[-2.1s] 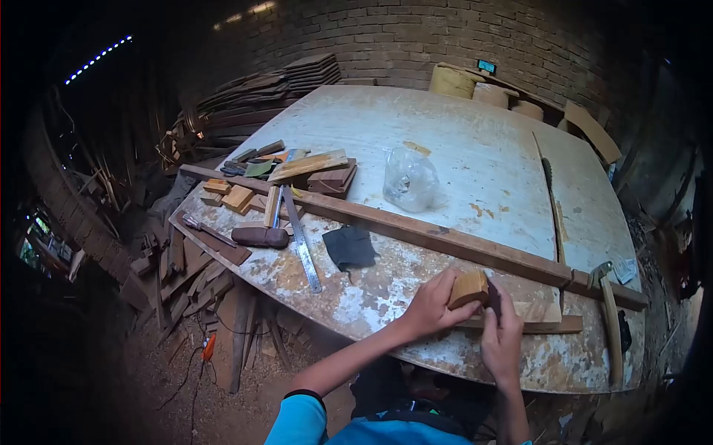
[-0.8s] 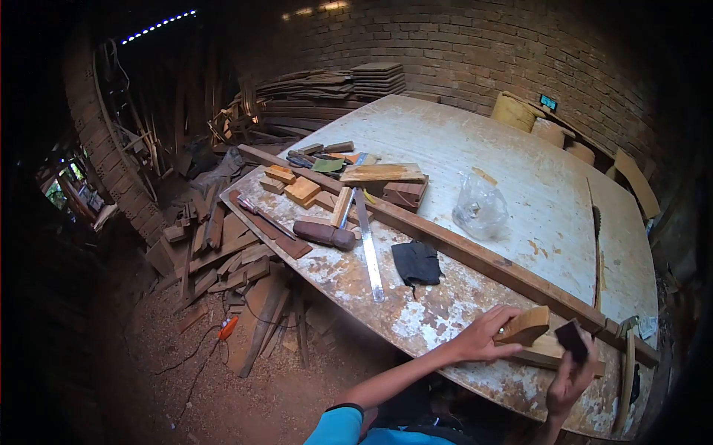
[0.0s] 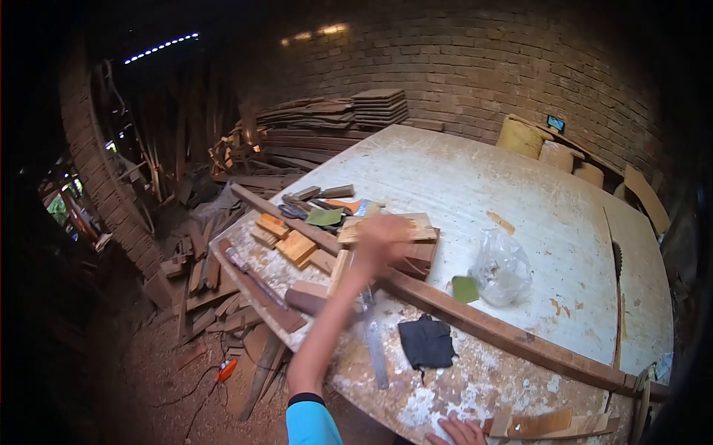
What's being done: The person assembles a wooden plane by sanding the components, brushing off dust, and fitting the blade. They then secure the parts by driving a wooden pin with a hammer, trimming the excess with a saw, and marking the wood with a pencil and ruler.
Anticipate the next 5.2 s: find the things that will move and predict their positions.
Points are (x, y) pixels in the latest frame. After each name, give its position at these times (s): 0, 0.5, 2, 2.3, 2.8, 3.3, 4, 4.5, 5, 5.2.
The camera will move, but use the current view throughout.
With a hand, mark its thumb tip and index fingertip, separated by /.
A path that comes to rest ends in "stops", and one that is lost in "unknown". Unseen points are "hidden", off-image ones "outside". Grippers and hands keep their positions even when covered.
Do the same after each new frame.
T-shaped wooden plane body: (546, 425) (546, 425) (563, 424) (561, 423) (563, 423) (570, 423) (556, 420) (569, 429) (573, 423) (566, 418)
larger green-backed sandpaper sheet: (324, 216) hidden (491, 359) (498, 373) (487, 349) (485, 354) (511, 422) (424, 393) (459, 312) (477, 322)
left hand: (408, 238)/(404, 224) (332, 208)/(326, 210) (567, 429)/(556, 403) (568, 426)/(556, 409) (552, 423)/(555, 402) (557, 426)/(558, 404) (570, 416)/(560, 407) outside/(569, 438) (596, 413)/(613, 369) (584, 416)/(599, 381)
right hand: outside/(432, 435) outside/(433, 433) outside/(576, 419) outside/(576, 420) outside/(588, 409) (553, 442)/(583, 399) outside outside outside/(563, 403) (529, 439)/(549, 406)

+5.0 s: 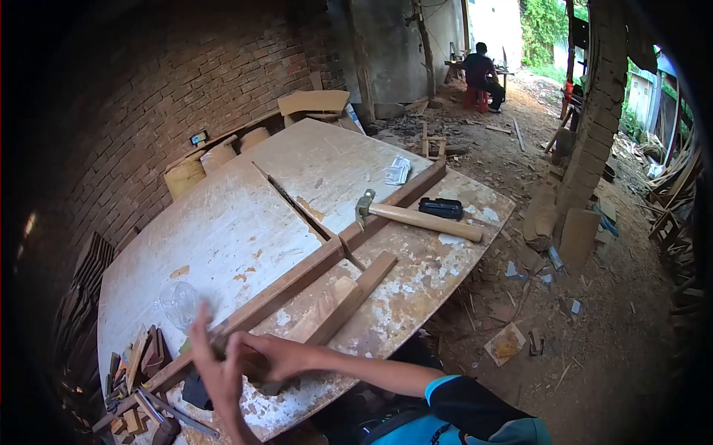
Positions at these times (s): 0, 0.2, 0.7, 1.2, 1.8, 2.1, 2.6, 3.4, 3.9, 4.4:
T-shaped wooden plane body: (306, 325) (307, 324) (303, 331) (301, 332) (299, 332) (286, 335) (279, 339) (297, 330) (303, 329) (304, 329)
larger green-backed sandpaper sheet: (219, 347) (235, 334) (217, 349) (219, 341) (214, 336) (213, 338) (191, 343) (238, 343) (240, 339) (231, 336)
left hand: (234, 334)/(204, 305) (250, 336)/(230, 310) (217, 351)/(203, 322) (212, 337)/(214, 316) (198, 337)/(209, 312) (194, 329)/(209, 306) (163, 336)/(181, 301) (246, 332)/(234, 314) (237, 330)/(231, 312) (235, 334)/(222, 314)
right hand: (254, 383)/(227, 348) (257, 381)/(237, 354) (255, 366)/(238, 340) (247, 354)/(251, 348) (250, 353)/(251, 342) (248, 350)/(249, 340) (246, 350)/(248, 337) (255, 356)/(250, 342) (254, 353)/(248, 334) (251, 352)/(245, 334)

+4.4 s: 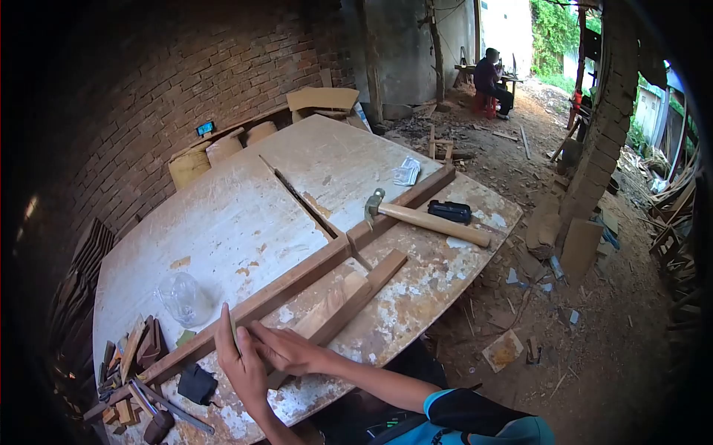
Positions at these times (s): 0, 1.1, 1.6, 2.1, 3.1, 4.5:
T-shaped wooden plane body: (310, 327) (309, 324) (311, 322) (266, 349) (275, 345) (290, 336)
larger green-backed sandpaper sheet: (234, 332) (243, 348) (250, 341) (261, 436) (255, 334) (311, 298)
left hand: (239, 330)/(226, 308) (250, 341)/(237, 323) (261, 340)/(240, 322) outside/(235, 430) (263, 344)/(248, 336) (230, 316)/(234, 319)
right hand: (254, 350)/(248, 330) (256, 365)/(246, 337) (264, 366)/(250, 341) (295, 376)/(277, 348) (259, 347)/(243, 315) (311, 316)/(302, 288)

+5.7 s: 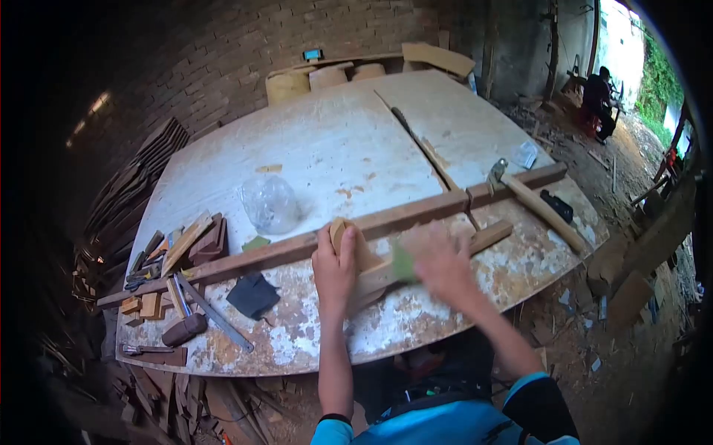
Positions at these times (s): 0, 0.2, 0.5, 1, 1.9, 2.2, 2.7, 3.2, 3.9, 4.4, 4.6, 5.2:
T-shaped wooden plane body: (379, 275) (379, 272) (371, 276) (380, 273) (407, 273) (410, 271) (410, 273) (395, 281) stops
larger green-backed sandpaper sheet: (403, 263) (411, 250) (400, 261) (439, 218) (442, 239) (443, 237) (496, 230) (503, 227) (499, 227) (489, 234) stops
left hand: (348, 228)/(340, 223) (350, 229)/(339, 224) (346, 230)/(334, 225) (345, 236)/(346, 232) (373, 283)/(354, 259) (373, 279)/(353, 255) (375, 290)/(342, 271) (464, 266)/(455, 235) (463, 263)/(455, 233) (462, 264)/(455, 232) (464, 263)/(457, 231) (466, 264)/(455, 238)
right hand: (423, 256)/(417, 235) (424, 255)/(417, 234) (411, 270)/(405, 242) (443, 237)/(439, 215) (449, 247)/(447, 223) (448, 247)/(447, 222) (500, 238)/(500, 218) (506, 241)/(510, 222) (497, 250)/(494, 232) (494, 251)/(488, 237) (503, 243)/(500, 227) (491, 250)/(487, 231)

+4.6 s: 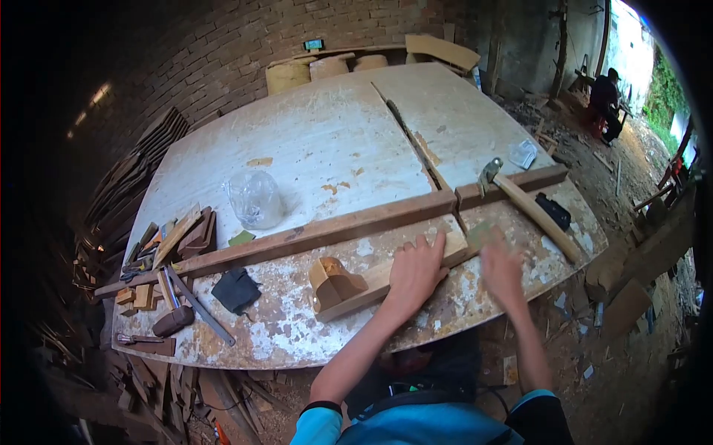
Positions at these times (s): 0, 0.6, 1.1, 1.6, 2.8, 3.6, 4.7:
T-shaped wooden plane body: (373, 281) (373, 280) (373, 279) (360, 269) stops
larger green-backed sandpaper sheet: (480, 236) (477, 235) (480, 241) (476, 238) (460, 231) (462, 211) (441, 232)
left hand: (445, 270)/(438, 236) (447, 271)/(435, 244) (446, 271)/(434, 242) (447, 268)/(423, 233) (432, 256)/(412, 231) (432, 256)/(412, 224) (432, 252)/(413, 219)
right hand: (491, 250)/(488, 232) (477, 257)/(474, 236) (472, 265)/(471, 242) (475, 247)/(477, 231) (471, 255)/(462, 231) (465, 239)/(460, 220) (458, 251)/(454, 221)

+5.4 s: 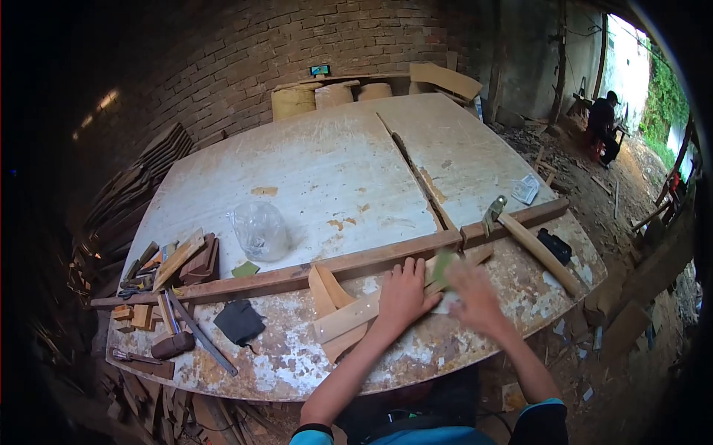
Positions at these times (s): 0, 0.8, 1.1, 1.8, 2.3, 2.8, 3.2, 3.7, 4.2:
larger green-backed sandpaper sheet: (443, 269) (466, 251) (466, 249) (419, 266) (452, 256) (493, 282) stops
paintbrush with orange handle: (159, 257) (159, 257) (159, 257) (159, 257) (159, 257) (159, 257) (159, 257) (160, 252) (123, 201)
left hand: (437, 294)/(419, 263) (434, 300)/(421, 266) (355, 355)/(317, 307) (353, 350)/(315, 312) (354, 353)/(315, 314) (333, 342)/(312, 320) (170, 255)/(170, 249) (172, 247)/(172, 246) (106, 218)/(108, 219)
right hand: (448, 304)/(450, 270) (465, 279)/(471, 252) (460, 280)/(468, 253) (407, 306)/(419, 270) (464, 296)/(448, 275) (454, 327)/(445, 309) (381, 390)/(359, 376) (388, 388)/(365, 376) (381, 394)/(358, 371)

